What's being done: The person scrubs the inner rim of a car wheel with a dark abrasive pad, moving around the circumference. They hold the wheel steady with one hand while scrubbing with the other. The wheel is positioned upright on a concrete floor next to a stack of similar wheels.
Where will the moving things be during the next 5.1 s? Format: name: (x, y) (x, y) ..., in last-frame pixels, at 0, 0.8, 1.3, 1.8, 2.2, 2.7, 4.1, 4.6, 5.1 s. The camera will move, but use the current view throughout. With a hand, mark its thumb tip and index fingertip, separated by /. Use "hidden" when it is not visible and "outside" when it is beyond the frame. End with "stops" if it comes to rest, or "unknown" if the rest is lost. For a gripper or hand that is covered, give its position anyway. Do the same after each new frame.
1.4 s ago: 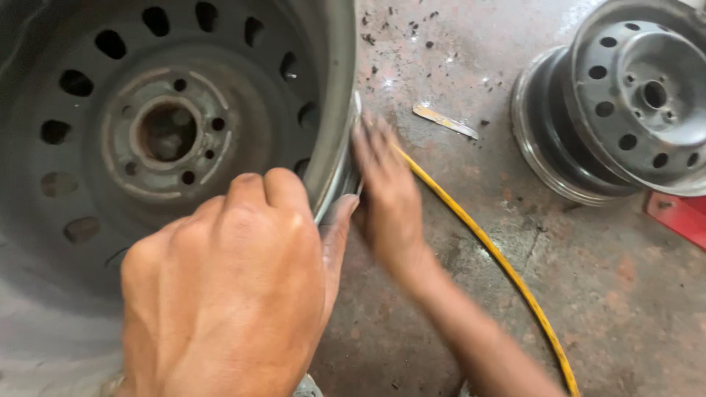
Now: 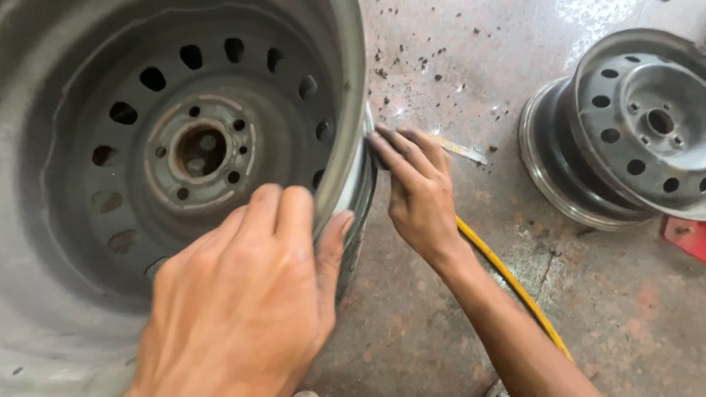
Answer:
large gray steel wheel rim: (193, 157) (191, 148) (198, 133) (186, 140) (175, 144) (175, 139) (164, 138) (171, 141) (174, 152)
dark abrasive pad: (377, 150) (374, 185) (380, 184) (381, 136) (380, 151) (375, 115) (383, 109) (382, 109) (382, 125)
left hand: (338, 221)/(292, 239) (347, 211)/(302, 227) (351, 202)/(305, 218) (348, 196)/(300, 217) (352, 198)/(304, 219) (350, 199)/(303, 223) stops
right hand: (400, 166)/(384, 131) (387, 198)/(367, 134) (388, 199)/(366, 132) (397, 174)/(358, 119) (389, 164)/(363, 135) (381, 144)/(361, 117) (375, 138)/(353, 109) (382, 133)/(355, 112) (378, 151)/(358, 128)

